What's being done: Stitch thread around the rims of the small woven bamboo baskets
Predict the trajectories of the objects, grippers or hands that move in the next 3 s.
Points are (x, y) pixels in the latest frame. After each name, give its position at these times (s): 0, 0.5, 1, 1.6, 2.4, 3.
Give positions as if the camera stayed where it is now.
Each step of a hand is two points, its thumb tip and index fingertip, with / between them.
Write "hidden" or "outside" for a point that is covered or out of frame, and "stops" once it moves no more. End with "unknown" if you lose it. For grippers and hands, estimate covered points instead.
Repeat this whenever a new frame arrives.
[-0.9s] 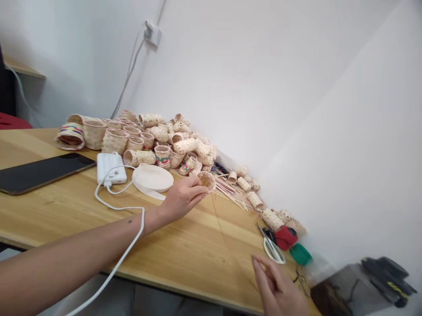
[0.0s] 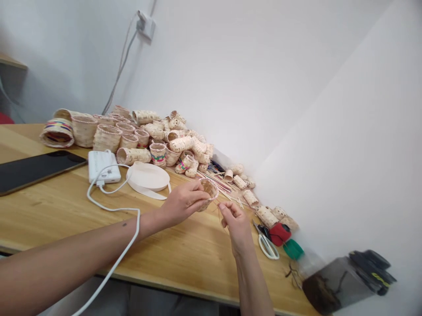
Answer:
small woven bamboo basket: (206, 193) (205, 195) (205, 188) (203, 212) (199, 221) (199, 221)
thin brown thread with needle: (218, 213) (214, 207) (218, 220) (220, 223) (217, 219) (216, 221)
left hand: (208, 200)/(209, 204) (207, 198)/(209, 201) (207, 196)/(209, 199) (209, 204)/(210, 205) (209, 217)/(211, 219) (211, 220)/(210, 223)
right hand: (220, 203)/(218, 209) (212, 209)/(212, 208) (221, 234)/(219, 245) (229, 220)/(225, 215) (224, 217)/(216, 217) (220, 217)/(212, 220)

